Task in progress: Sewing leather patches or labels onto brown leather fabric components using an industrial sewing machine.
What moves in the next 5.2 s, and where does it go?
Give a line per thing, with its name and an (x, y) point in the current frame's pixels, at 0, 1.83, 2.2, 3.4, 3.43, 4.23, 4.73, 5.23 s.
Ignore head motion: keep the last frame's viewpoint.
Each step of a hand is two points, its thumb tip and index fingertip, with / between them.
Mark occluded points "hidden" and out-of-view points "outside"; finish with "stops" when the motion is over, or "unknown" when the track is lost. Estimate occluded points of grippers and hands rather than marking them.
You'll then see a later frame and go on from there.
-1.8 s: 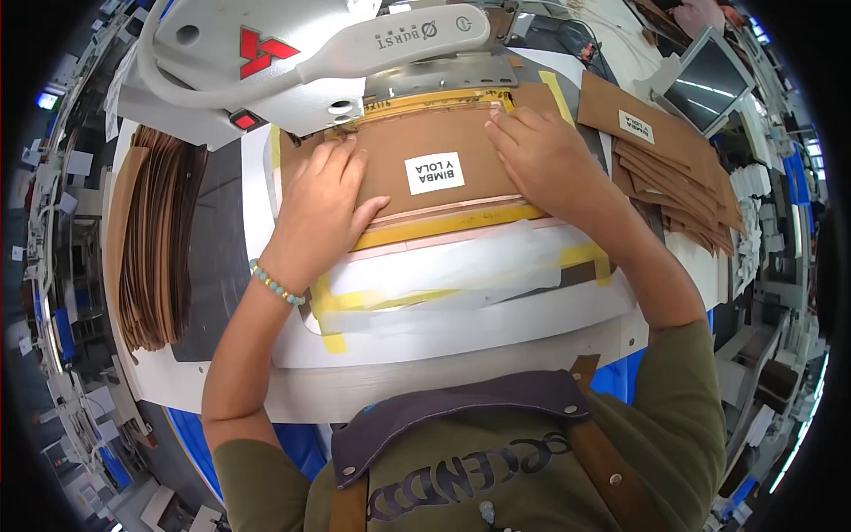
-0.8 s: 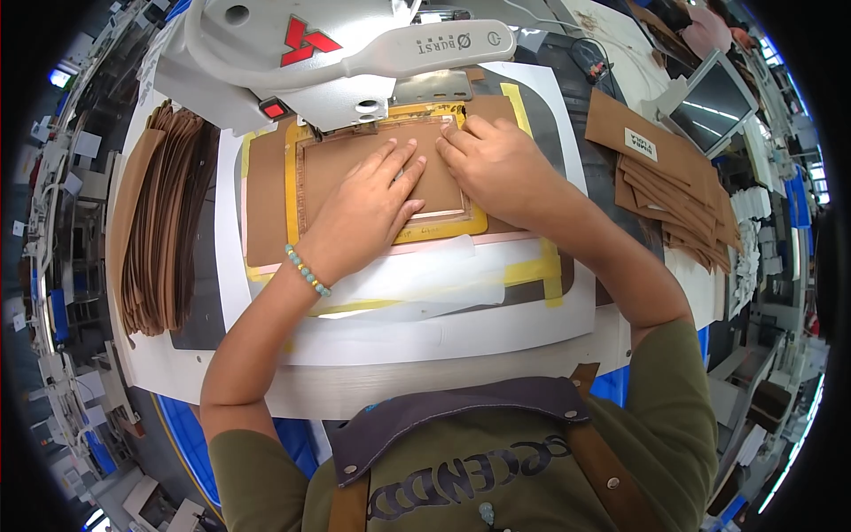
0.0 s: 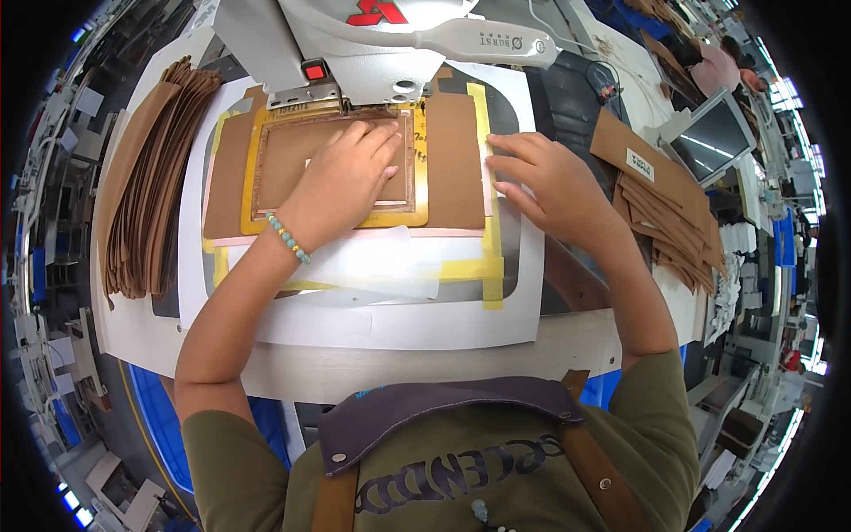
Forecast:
brown fabric panel with labelled pocket: (343, 169) (322, 139) (326, 117) (338, 113) (339, 112) (446, 109) (312, 127) (144, 358)
left hand: (389, 170)/(397, 137) (342, 180)/(374, 163) (346, 157)/(368, 142) (230, 130)/(232, 103) (231, 130)/(233, 102) (332, 112)/(321, 111) (179, 127)/(182, 105) (148, 448)/(133, 439)
right hand: (507, 188)/(498, 164) (406, 198)/(388, 177) (426, 182)/(397, 162) (545, 522)/outside (523, 449)/(515, 466) (451, 214)/(440, 190) (436, 249)/(432, 232) (456, 222)/(456, 215)

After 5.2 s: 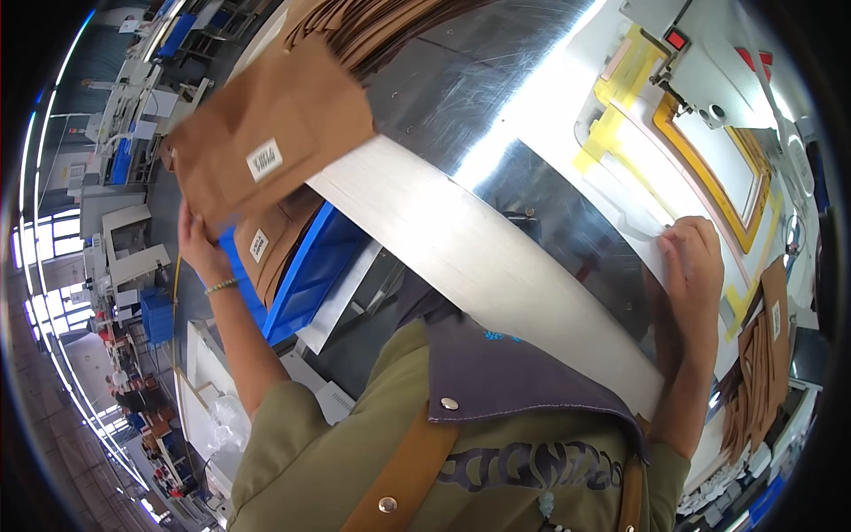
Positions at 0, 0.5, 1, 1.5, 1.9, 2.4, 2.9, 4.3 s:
brown fabric panel with labelled pocket: (270, 133) (279, 213) stops
white translucent backing strip: hidden (669, 231) (650, 213) (674, 214) (703, 207) (684, 134) (666, 122) (700, 158)
left hand: (198, 216)/(189, 200) (235, 249)/(229, 246) (241, 136)/(234, 126) (636, 239)/(674, 190) (615, 198)/(639, 198) (611, 156)/(620, 116) (619, 163)/(632, 115) (622, 149)/(629, 107)
right hand: (667, 244)/(672, 239) (680, 235)/(678, 230) (664, 239)/(668, 225) (681, 239)/(681, 217) (715, 231)/(712, 215) (700, 164)/(697, 153) (677, 148)/(679, 137) (736, 219)/(727, 223)

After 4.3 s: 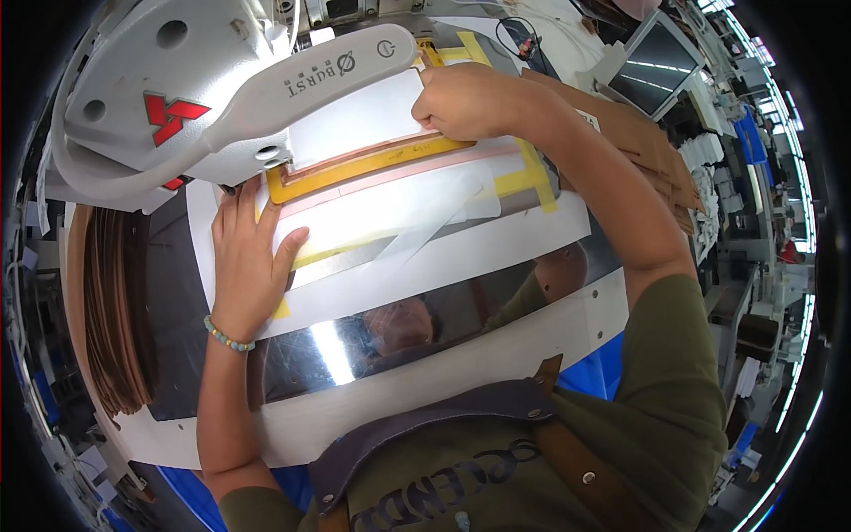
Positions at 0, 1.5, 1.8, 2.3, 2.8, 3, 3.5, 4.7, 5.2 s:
long brown fabric panel: hidden (71, 253) (96, 249) (185, 235) (197, 237) (208, 227) (365, 122) (364, 121) (355, 127)
left hand: (301, 230)/(275, 185) (55, 264)/(55, 264) (118, 250)/(115, 237) (217, 297)/(210, 282) (161, 344)/(156, 333) (164, 334)/(160, 315) (235, 231)/(245, 199) (255, 248)/(242, 207) (266, 248)/(247, 208)
right hand: (447, 117)/(447, 130) (454, 115)/(437, 117) (438, 135)/(421, 140) (304, 259)/(290, 244) (309, 235)/(315, 239) (332, 225)/(337, 227) (495, 170)/(500, 175) (503, 181)/(499, 141) (513, 178)/(504, 135)

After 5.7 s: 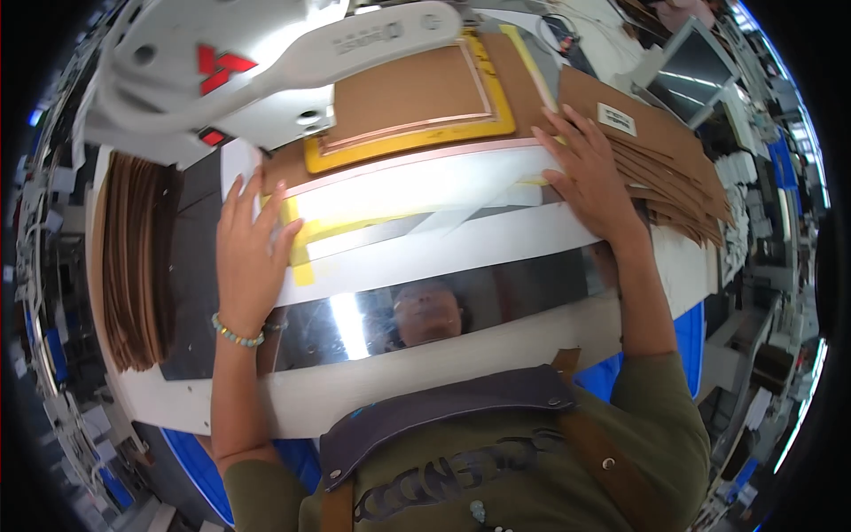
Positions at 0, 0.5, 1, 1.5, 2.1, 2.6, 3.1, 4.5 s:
brown pocket patch with white label: (620, 120) (626, 116) (596, 77) (377, 100) (405, 98) (395, 95) (402, 93) (389, 92)
left hand: (287, 224)/(277, 187) (278, 221)/(271, 183) (251, 209)/(246, 173) (280, 163)/(280, 146) (293, 145)/(309, 119) (265, 140)/(266, 120) (306, 115)/(320, 91) (275, 136)/(294, 110)
right hand: (541, 171)/(538, 131) (582, 134)/(577, 109) (604, 74)/(610, 81) (386, 81)/(380, 85) (360, 128)/(342, 130) (354, 144)/(325, 159) (358, 142)/(329, 150) (357, 146)/(331, 153)

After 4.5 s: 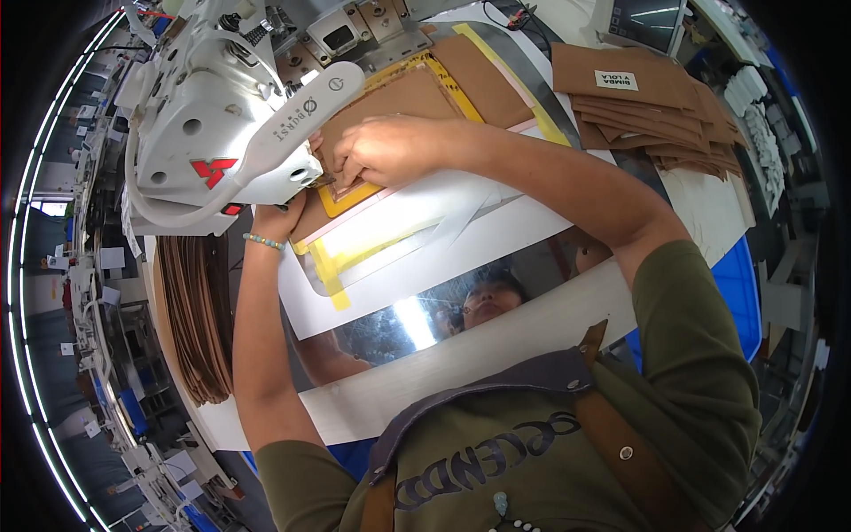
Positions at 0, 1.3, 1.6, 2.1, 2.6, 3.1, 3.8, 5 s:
long brown fabric panel: (396, 117) (396, 117) (396, 117) (403, 184) (396, 190) (391, 195) (363, 205) (329, 215)
brown pocket patch with white label: (379, 120) (383, 196) (387, 194) (377, 202) (361, 212) (369, 208) (351, 215) (320, 231)
left hand: (298, 182)/(307, 156) (357, 243)/(365, 208) (370, 236)/(374, 197) (372, 237)/(371, 199) (389, 226)/(383, 191) (406, 213)/(401, 179) (394, 200)/(393, 170) (378, 272)/(378, 229)
right hand: (365, 175)/(345, 187) (472, 160)/(450, 151) (481, 155)/(454, 139) (480, 153)/(452, 134) (467, 143)/(443, 136) (461, 142)/(436, 142) (431, 160)/(405, 159) (451, 226)/(430, 224)

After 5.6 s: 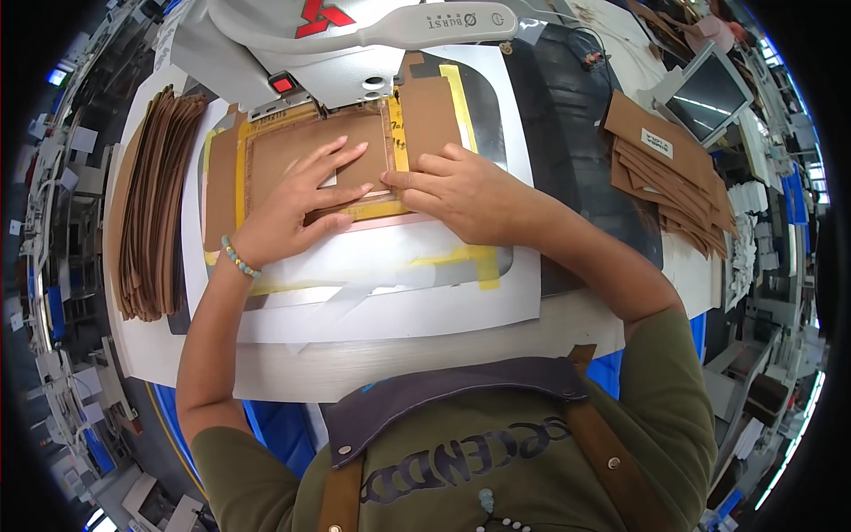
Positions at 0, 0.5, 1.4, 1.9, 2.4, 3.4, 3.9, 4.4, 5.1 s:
long brown fabric panel: (323, 160) (319, 151) (316, 114) (318, 121) (328, 112) (339, 122) (149, 378) (217, 427) (217, 427)
brown pocket patch with white label: (319, 160) (309, 152) (306, 116) (306, 121) (306, 121) (324, 113) (155, 378) (232, 427) hidden
left hand: (349, 222)/(369, 190) (345, 202)/(366, 175) (336, 135)/(344, 119) (200, 160)/(202, 139) (215, 160)/(211, 134) (206, 141)/(214, 125) (146, 459)/(144, 455) (244, 479)/(236, 491) (427, 420)/(447, 412)
right hand: (428, 208)/(416, 204) (461, 150)/(441, 138) (449, 148)/(439, 142) (469, 189)/(451, 155) (493, 170)/(474, 147) (450, 256)/(448, 238) (453, 235)/(453, 223) (448, 228)/(432, 207) (516, 427)/(511, 414)

